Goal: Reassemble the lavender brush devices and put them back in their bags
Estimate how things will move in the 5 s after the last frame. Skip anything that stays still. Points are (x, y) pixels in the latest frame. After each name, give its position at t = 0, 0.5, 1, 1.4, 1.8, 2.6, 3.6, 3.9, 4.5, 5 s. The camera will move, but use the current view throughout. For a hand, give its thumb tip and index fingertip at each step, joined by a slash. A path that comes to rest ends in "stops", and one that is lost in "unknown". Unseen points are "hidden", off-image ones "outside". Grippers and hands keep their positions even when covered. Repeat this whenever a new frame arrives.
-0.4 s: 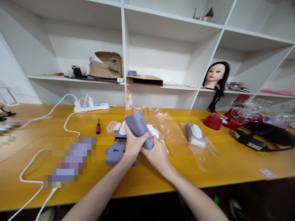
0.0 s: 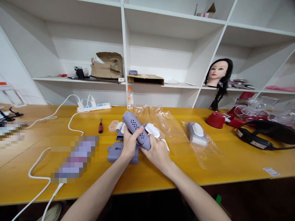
lavender ribbed device housing: (135, 128) (136, 128) (134, 128) (134, 129) (143, 125) (138, 127) (137, 128) (138, 128) (135, 127) (133, 129)
left hand: (141, 128)/(136, 124) (145, 136)/(143, 126) (143, 134)/(142, 126) (143, 136)/(139, 128) (144, 128)/(144, 125) (140, 125)/(138, 123) (136, 123)/(138, 125) (137, 123)/(137, 122) (142, 127)/(142, 124) (139, 130)/(139, 124)
right hand: (141, 145)/(146, 139) (138, 154)/(143, 130) (138, 152)/(144, 130) (138, 151)/(144, 133) (143, 148)/(142, 140) (141, 154)/(141, 139) (140, 154)/(140, 141) (141, 151)/(141, 138) (136, 154)/(143, 131) (134, 155)/(141, 137)

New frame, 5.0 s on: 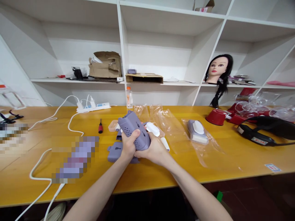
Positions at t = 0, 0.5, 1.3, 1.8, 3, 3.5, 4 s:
lavender ribbed device housing: (133, 128) (130, 129) (131, 130) (135, 130) (131, 118) (169, 150) (163, 161)
lavender end cap with spring: (143, 144) (143, 147) (145, 148) (144, 146) (175, 134) (192, 134) (178, 137)
left hand: (139, 129)/(138, 123) (133, 130)/(137, 123) (133, 134)/(138, 122) (138, 134)/(141, 124) (133, 114)/(125, 110) (171, 162)/(167, 141) (160, 170)/(167, 151)
right hand: (134, 155)/(141, 137) (146, 144)/(143, 134) (148, 147)/(143, 135) (137, 156)/(144, 132) (168, 135)/(174, 127) (188, 130)/(197, 125) (175, 134)/(181, 126)

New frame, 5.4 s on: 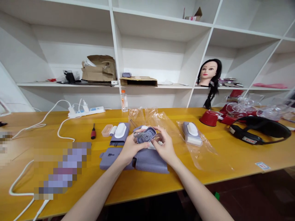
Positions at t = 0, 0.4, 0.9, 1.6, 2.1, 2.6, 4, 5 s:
lavender end cap with spring: (146, 136) (146, 135) (145, 135) (146, 136) (146, 137) (147, 135) (140, 130) (146, 122)
left hand: (150, 144)/(147, 131) (150, 144)/(147, 129) (150, 145)/(145, 128) (149, 145)/(145, 133) (149, 144)/(145, 137) (150, 144)/(144, 134) (140, 133)/(136, 125) (144, 117)/(141, 119)
right hand: (153, 140)/(152, 128) (152, 138)/(154, 130) (152, 138)/(152, 137) (149, 142)/(150, 127) (150, 143)/(149, 127) (152, 140)/(151, 125) (159, 132)/(160, 123) (199, 134)/(196, 132)

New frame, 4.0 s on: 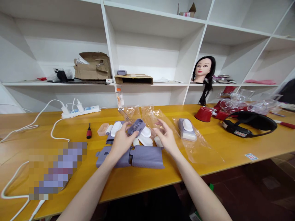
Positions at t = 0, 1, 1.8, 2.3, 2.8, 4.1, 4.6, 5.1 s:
lavender ribbed device housing: (147, 157) (147, 157) (147, 157) (152, 157) (172, 160) (167, 126) (166, 127) hidden
lavender end cap with spring: (136, 127) (143, 120) stops
lavender device with white brush and roller: (187, 129) (187, 129) (187, 129) (188, 126) (193, 128) (198, 128) (197, 128) (174, 131)
clear plastic bag: (193, 141) (193, 141) (193, 141) (193, 134) (199, 135) (206, 138) (205, 139) (192, 143)
translucent roller cap: (189, 136) hidden hidden hidden hidden hidden hidden (187, 143)
left hand: (137, 130)/(133, 123) (140, 115)/(138, 116) (154, 126)/(150, 123) (163, 166)/(166, 153) (178, 169)/(184, 155) (171, 132)/(175, 124) (167, 138)/(171, 127) (157, 115)/(162, 117)
right hand: (154, 129)/(156, 119) (193, 129)/(191, 127) (190, 142)/(190, 131) (186, 132)/(194, 128) (193, 133)/(202, 129) (197, 133)/(206, 130) (197, 134)/(205, 130) (184, 146)/(188, 129)

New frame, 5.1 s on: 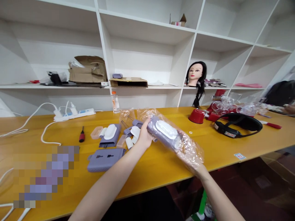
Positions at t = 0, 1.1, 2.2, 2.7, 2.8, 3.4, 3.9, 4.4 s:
lavender device with white brush and roller: (165, 133) (196, 135) (137, 130) (141, 140) (142, 142) (143, 148) (127, 144) (133, 151)
clear plastic bag: (180, 144) hidden (175, 132) stops
translucent roller cap: (177, 144) (205, 148) (142, 145) (156, 145) (156, 146) (158, 150) (128, 166) (133, 173)
right hand: (175, 147)/(179, 130) (197, 145)/(209, 138) (136, 147)/(144, 131) (152, 152)/(150, 133) (153, 155)/(150, 135) (150, 156)/(150, 139) (132, 151)/(138, 137) (133, 139)/(136, 139)

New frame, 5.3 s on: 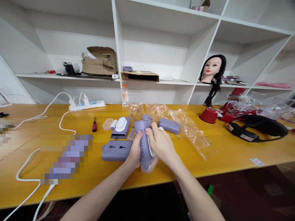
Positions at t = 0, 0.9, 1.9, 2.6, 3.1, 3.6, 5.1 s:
lavender device with white brush and roller: (146, 145) (144, 139) hidden (136, 129) (144, 141) (146, 142) (155, 133)
translucent roller cap: (150, 167) (146, 159) (169, 146) (178, 144) stops
left hand: (142, 130)/(149, 129) (135, 124)/(146, 125) unknown
right hand: (148, 129)/(148, 131) (148, 129)/(148, 127) (162, 148)/(174, 136) (140, 149)/(153, 126) (145, 131)/(148, 132) (147, 133)/(150, 132) (174, 125)/(169, 115)

